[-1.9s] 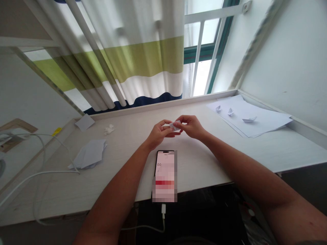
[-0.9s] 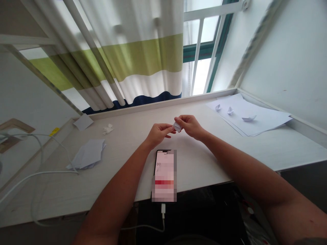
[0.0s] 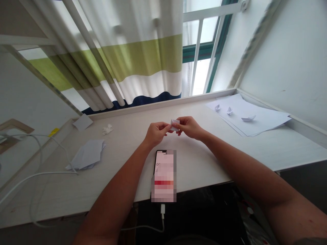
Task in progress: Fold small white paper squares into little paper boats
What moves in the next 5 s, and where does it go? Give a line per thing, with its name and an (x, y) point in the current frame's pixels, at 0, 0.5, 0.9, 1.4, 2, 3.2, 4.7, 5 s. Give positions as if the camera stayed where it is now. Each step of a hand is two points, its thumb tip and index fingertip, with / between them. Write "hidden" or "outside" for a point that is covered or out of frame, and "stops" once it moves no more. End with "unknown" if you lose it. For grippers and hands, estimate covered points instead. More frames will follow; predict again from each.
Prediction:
left hand: (174, 125)/(173, 128) (177, 130)/(174, 130) (174, 125)/(173, 127) (172, 123)/(170, 125) (171, 122)/(170, 123) (176, 126)/(173, 125) (171, 121)/(169, 121) (172, 122)/(171, 121)
right hand: (171, 124)/(173, 129) (171, 125)/(173, 128) (171, 123)/(173, 128) (170, 127)/(177, 131) (172, 125)/(168, 125) (171, 124)/(173, 119) (171, 122)/(171, 123) (170, 126)/(171, 126)

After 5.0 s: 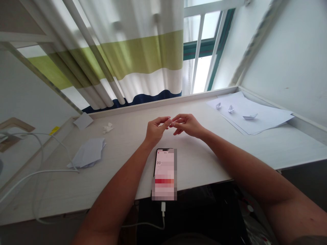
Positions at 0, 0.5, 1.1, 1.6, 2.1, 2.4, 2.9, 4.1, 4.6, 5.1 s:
right hand: (170, 124)/(171, 124) (170, 123)/(173, 126) (171, 132)/(168, 127) (172, 131)/(170, 129) (172, 121)/(173, 124) (172, 123)/(172, 122) (174, 120)/(173, 119) (173, 120)/(174, 120) (173, 122)/(177, 120) (173, 121)/(177, 119)

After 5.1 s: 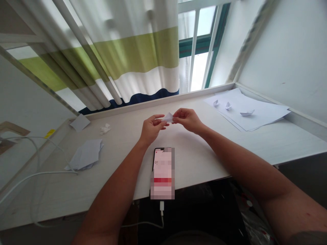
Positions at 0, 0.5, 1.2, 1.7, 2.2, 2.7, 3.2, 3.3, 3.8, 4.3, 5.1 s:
small folded white paper: (168, 118) (168, 120) (169, 121) (166, 124) (170, 124) (171, 126) (171, 124) (171, 125) (171, 122) (171, 123) (168, 120)
left hand: (170, 122)/(165, 116) (169, 119)/(166, 119) (171, 121)/(168, 122) (172, 121)/(169, 123) (174, 123)/(168, 125) (174, 123)/(166, 126) (175, 123)/(174, 124) (175, 123)/(175, 125) (176, 127)/(173, 125) (178, 130)/(172, 127) (172, 121)/(169, 124)
right hand: (170, 120)/(173, 118) (169, 122)/(169, 121) (168, 123)/(173, 118) (168, 119)/(169, 123) (164, 122)/(169, 123) (168, 119)/(170, 123) (170, 114)/(172, 123) (170, 114)/(172, 124) (170, 113)/(173, 121) (170, 113)/(174, 123) (167, 120)/(170, 123)

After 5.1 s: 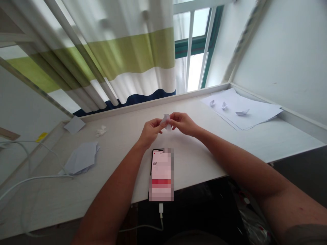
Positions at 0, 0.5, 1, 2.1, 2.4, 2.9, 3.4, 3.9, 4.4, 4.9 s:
left hand: (169, 121)/(167, 124) (167, 120)/(162, 117) (165, 118)/(164, 118) (169, 120)/(166, 121) (165, 117)/(163, 121) (167, 118)/(163, 119) (167, 118)/(163, 119) (169, 122)/(165, 122) (167, 119)/(165, 120) (167, 117)/(166, 122)
right hand: (164, 121)/(168, 124) (166, 118)/(168, 119) (167, 119)/(167, 119) (166, 118)/(170, 116) (166, 120)/(168, 115) (167, 118)/(166, 118) (168, 117)/(167, 118) (165, 121)/(168, 121) stops

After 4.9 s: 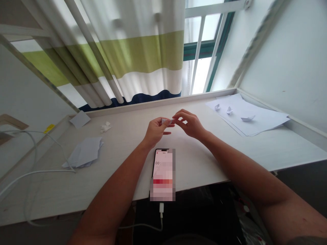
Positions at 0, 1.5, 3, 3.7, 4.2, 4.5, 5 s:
small folded white paper: (167, 121) (169, 122) (166, 122) (166, 122) (166, 123) (172, 113) (171, 113)
left hand: (173, 118)/(171, 122) (175, 123)/(170, 126) (174, 124)/(168, 117) (173, 121)/(171, 125) (174, 124)/(172, 126) (170, 118)/(161, 117) (166, 117)/(164, 115)
right hand: (172, 121)/(171, 122) (172, 120)/(173, 121) (169, 121)/(171, 123) (173, 118)/(171, 124) (170, 124)/(172, 127) (176, 114)/(176, 118) (175, 115)/(175, 118)

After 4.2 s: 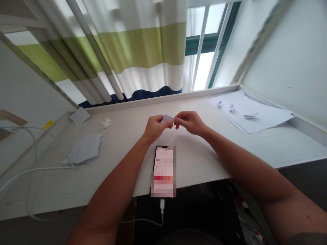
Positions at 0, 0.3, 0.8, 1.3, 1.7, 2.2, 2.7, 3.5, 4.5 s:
small folded white paper: (167, 119) (173, 109) (172, 109) (171, 112) (171, 111) (173, 110) (173, 113) (177, 115) (175, 116)
left hand: (175, 120)/(173, 123) (171, 114)/(162, 113) (167, 113)/(165, 111) (167, 113)/(165, 115) (167, 111)/(164, 111) (168, 115)/(167, 113) (171, 116)/(169, 114) (175, 119)/(175, 116) (176, 121)/(174, 117)
right hand: (171, 120)/(173, 123) (177, 110)/(177, 114) (176, 111)/(176, 114) (175, 112)/(175, 115) (176, 112)/(175, 115) (178, 110)/(176, 113) (175, 114)/(174, 110) (173, 118)/(173, 116) (172, 117)/(171, 117)

